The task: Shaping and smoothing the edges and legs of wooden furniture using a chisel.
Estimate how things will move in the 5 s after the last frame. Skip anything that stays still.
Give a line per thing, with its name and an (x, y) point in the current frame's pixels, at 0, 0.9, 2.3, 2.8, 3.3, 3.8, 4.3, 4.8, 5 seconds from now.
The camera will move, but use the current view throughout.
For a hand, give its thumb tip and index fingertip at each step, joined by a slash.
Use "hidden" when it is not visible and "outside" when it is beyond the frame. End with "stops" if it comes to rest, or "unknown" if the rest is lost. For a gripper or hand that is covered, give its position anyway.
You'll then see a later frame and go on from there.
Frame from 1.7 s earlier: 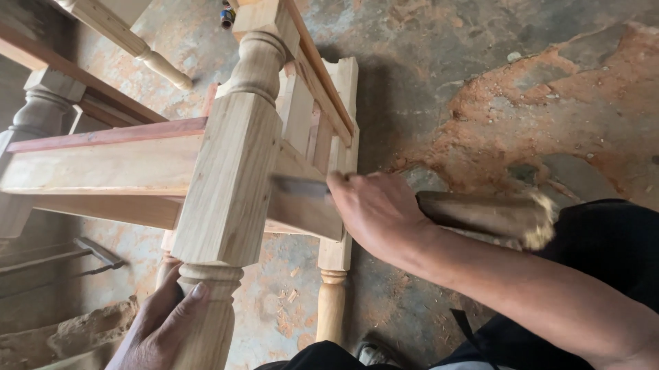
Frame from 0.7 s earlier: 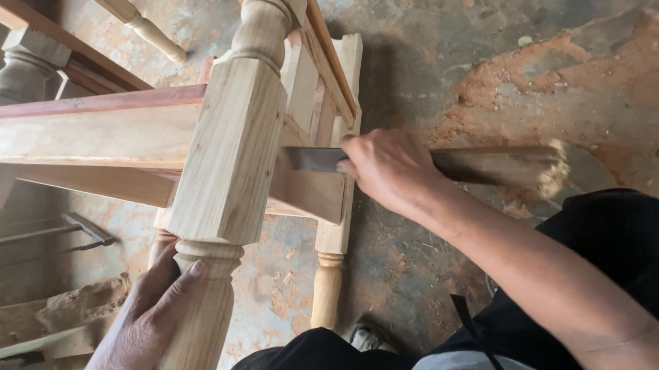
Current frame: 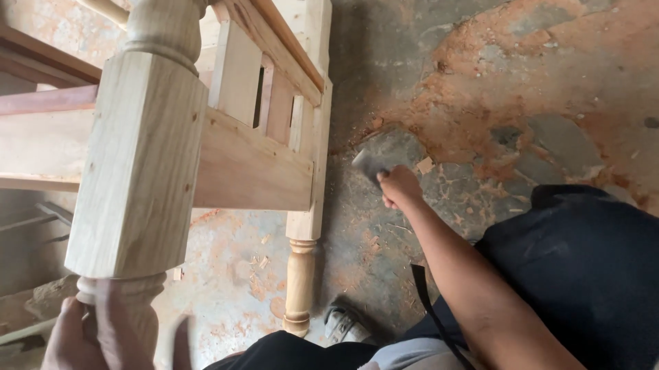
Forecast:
wide chisel with wooden handle: (407, 198) (427, 153) (419, 141) (482, 101) (564, 49) (528, 158) (543, 190) (559, 188) (555, 196)
left hand: (179, 310)/(115, 269) (321, 227)/(324, 198) (303, 205)/(307, 210) (273, 186)/(272, 177) (259, 214)/(278, 203) (242, 211)/(177, 160) (193, 179)/(149, 97) (231, 80)/(226, 41) (338, 142)/(310, 98)
right hand: (380, 173)/(384, 186) (418, 116)/(417, 124) (408, 99)/(404, 111) unknown

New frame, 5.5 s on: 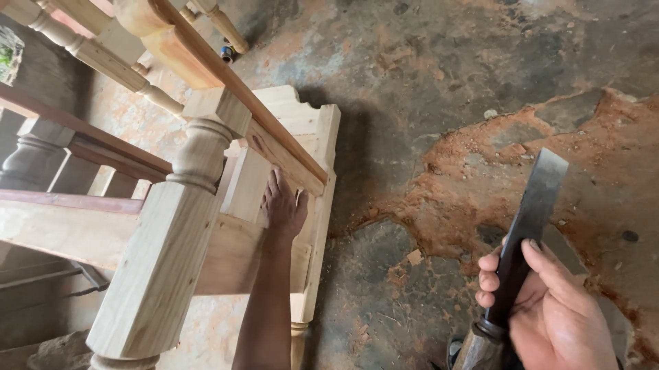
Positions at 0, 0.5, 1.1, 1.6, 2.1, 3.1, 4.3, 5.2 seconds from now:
wide chisel with wooden handle: (499, 308) (489, 307) (474, 251) (388, 139) (376, 179) (386, 200) (397, 208) (382, 198)
left hand: (304, 190)/(275, 169) (315, 212)/(288, 187) (320, 215)/(283, 200) (321, 263)/(323, 246) (311, 186)/(336, 181) (291, 182)/(307, 178) (287, 181)/(308, 176) (291, 178)/(310, 172)
right hand: (535, 244)/(508, 244) (516, 242)/(494, 243) (489, 204)/(481, 180) (351, 152)/(373, 104) (356, 198)/(334, 177) (467, 214)/(443, 200) (494, 225)/(462, 205) (468, 218)/(446, 197)

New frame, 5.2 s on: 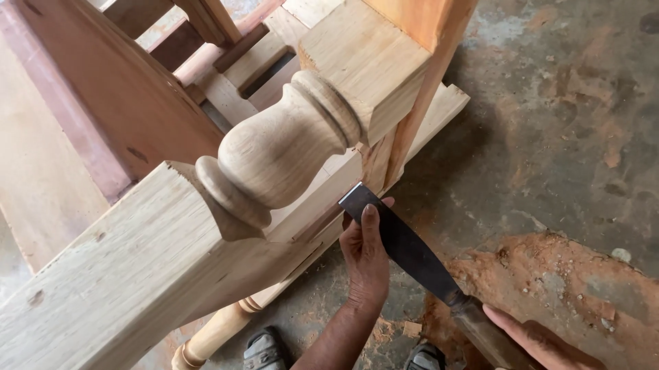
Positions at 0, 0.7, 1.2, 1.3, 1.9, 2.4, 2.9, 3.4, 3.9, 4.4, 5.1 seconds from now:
wide chisel with wooden handle: (445, 289) (441, 288) (426, 275) (424, 279) (447, 289) (444, 283) (448, 286) (449, 280) (440, 280) (469, 277) (529, 264)
left hand: (369, 206)/(393, 203) (367, 200)/(388, 201) (348, 199)/(370, 196) (351, 204)/(373, 203) (372, 206)/(390, 206) (367, 200)/(388, 202) (366, 212)/(385, 210) (370, 200)/(389, 201) (350, 209)/(371, 206) (386, 212)/(401, 219) (398, 220)/(357, 172)
right hand: (507, 368)/(498, 315) (508, 367)/(488, 313) (472, 347)/(472, 291) (478, 354)/(476, 298) (506, 365)/(494, 308) (492, 358)/(485, 298) (499, 354)/(496, 302) (499, 348)/(496, 298) (488, 351)/(483, 297) (528, 346)/(524, 293) (586, 351)/(589, 300)

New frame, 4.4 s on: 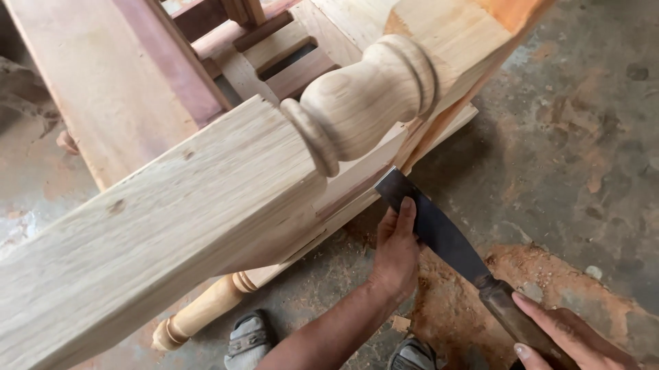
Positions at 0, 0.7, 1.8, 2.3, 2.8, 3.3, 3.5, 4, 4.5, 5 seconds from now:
wide chisel with wooden handle: (477, 273) (526, 269) (519, 271) (502, 277) (464, 287) (459, 282) (462, 284) (464, 285) (456, 294) (458, 295)
left hand: (409, 203)/(421, 212) (418, 213)/(385, 162) (402, 233)/(395, 189) (423, 275)/(419, 270) (406, 201)/(415, 193) (402, 194)/(411, 193) (405, 194)/(414, 193) (403, 196)/(411, 190) stops
right hand: (521, 343)/(520, 295) (574, 350)/(578, 305) (561, 359)/(569, 310) (544, 361)/(558, 314) (509, 363)/(505, 307) (499, 358)/(499, 304) (498, 357)/(497, 304) (503, 354)/(502, 306) outside/(490, 327) outside/(494, 327)

